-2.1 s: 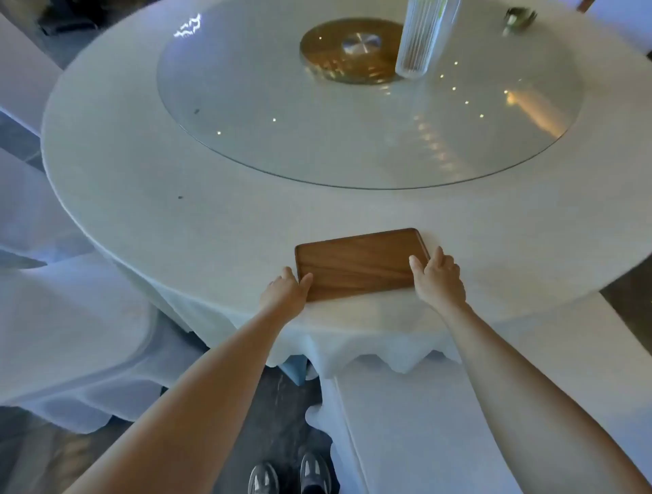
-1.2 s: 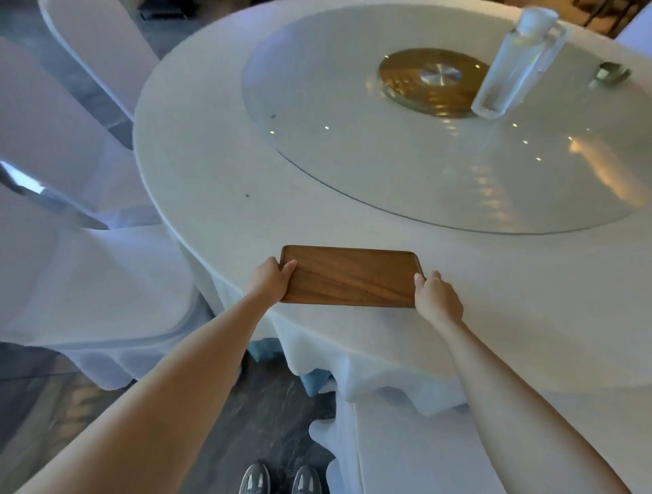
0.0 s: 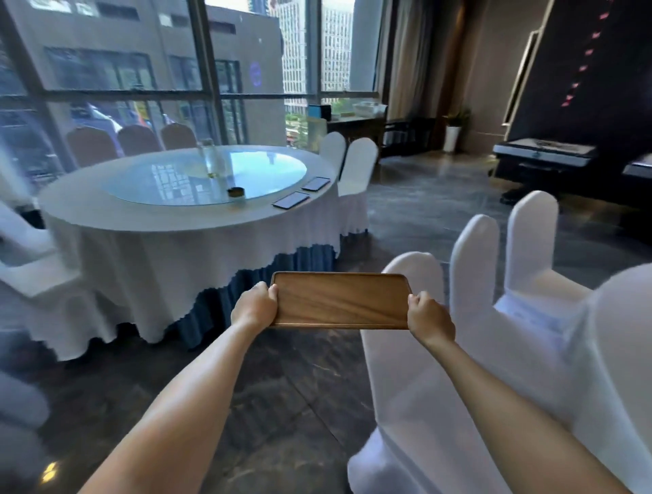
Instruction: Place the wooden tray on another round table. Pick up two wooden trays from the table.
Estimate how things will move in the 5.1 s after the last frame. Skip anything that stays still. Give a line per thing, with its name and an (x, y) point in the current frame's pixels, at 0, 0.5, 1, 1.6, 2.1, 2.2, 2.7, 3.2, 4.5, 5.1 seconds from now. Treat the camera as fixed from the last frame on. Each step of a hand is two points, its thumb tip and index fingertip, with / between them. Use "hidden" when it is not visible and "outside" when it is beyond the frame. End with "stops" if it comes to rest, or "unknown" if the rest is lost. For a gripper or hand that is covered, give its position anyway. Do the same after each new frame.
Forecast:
light brown wooden tray: (340, 300) (281, 236) (284, 199) (293, 190) (294, 199) (293, 201) (293, 205) stops
left hand: (270, 283)/(267, 300) (235, 228)/(234, 241) (251, 192)/(250, 202) (269, 189)/(268, 199) (277, 199)/(277, 208) (277, 201)/(277, 210) (277, 203)/(276, 212) (274, 202)/(274, 210) (307, 189)/(304, 196) (292, 181)/(290, 188)
right hand: (415, 292)/(414, 306) (326, 227)/(328, 237) (316, 191)/(319, 198) (315, 177)/(318, 182) (308, 187)/(309, 191) (305, 188)/(307, 192) (303, 191)/(305, 196) (303, 191)/(307, 195) (326, 178)/(328, 183) (316, 174)/(320, 178)

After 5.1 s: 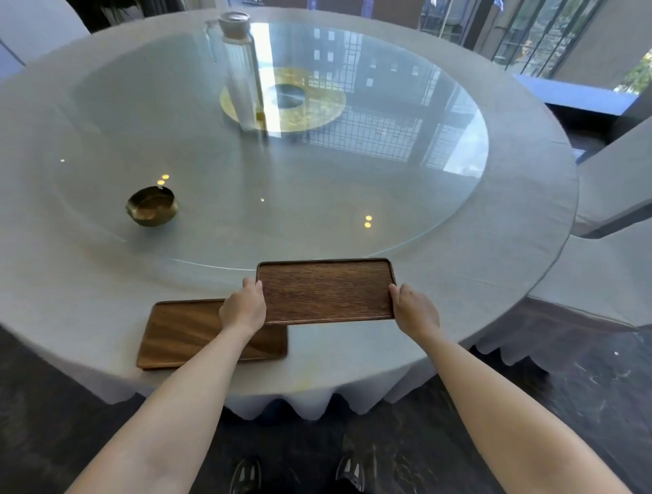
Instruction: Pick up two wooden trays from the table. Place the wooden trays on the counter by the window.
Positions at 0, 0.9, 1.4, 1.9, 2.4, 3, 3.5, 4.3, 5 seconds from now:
dark brown wooden tray: (326, 291) (218, 326) (219, 329) (222, 329) (251, 318) (542, 312) outside outside outside
left hand: (255, 278)/(249, 288) (146, 313)/(145, 323) (148, 315)/(147, 325) (182, 325)/(164, 334) (213, 309)/(191, 315) (505, 279)/(461, 282) outside outside outside
right hand: (394, 283)/(399, 303) (285, 316)/(293, 331) (286, 318)/(296, 332) (276, 319)/(295, 332) (305, 317)/(318, 339) outside/(628, 384) outside outside outside

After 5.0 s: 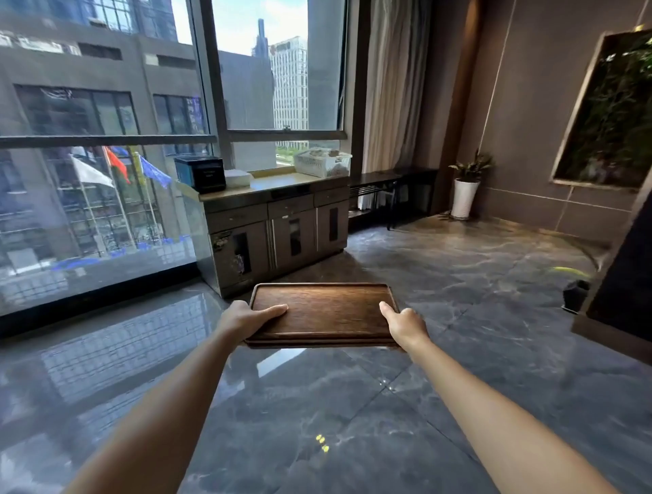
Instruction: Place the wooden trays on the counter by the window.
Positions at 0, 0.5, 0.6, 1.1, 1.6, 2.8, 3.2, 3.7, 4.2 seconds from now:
dark brown wooden tray: (323, 312) (326, 219) (326, 217) (320, 189) (306, 179) (277, 168) (269, 173) stops
left hand: (289, 305)/(268, 324) (307, 214)/(295, 229) (309, 212)/(297, 226) (309, 185)/(300, 196) (297, 176)/(290, 185) (272, 167)/(267, 174) (263, 172)/(259, 178) (261, 175)/(256, 181) (260, 176)/(254, 181)
right hand: (382, 302)/(391, 321) (356, 213)/(360, 226) (353, 210)/(357, 222) (341, 183)/(342, 192) (322, 173)/(323, 180) (287, 165)/(289, 168) (279, 169)/(281, 173) stops

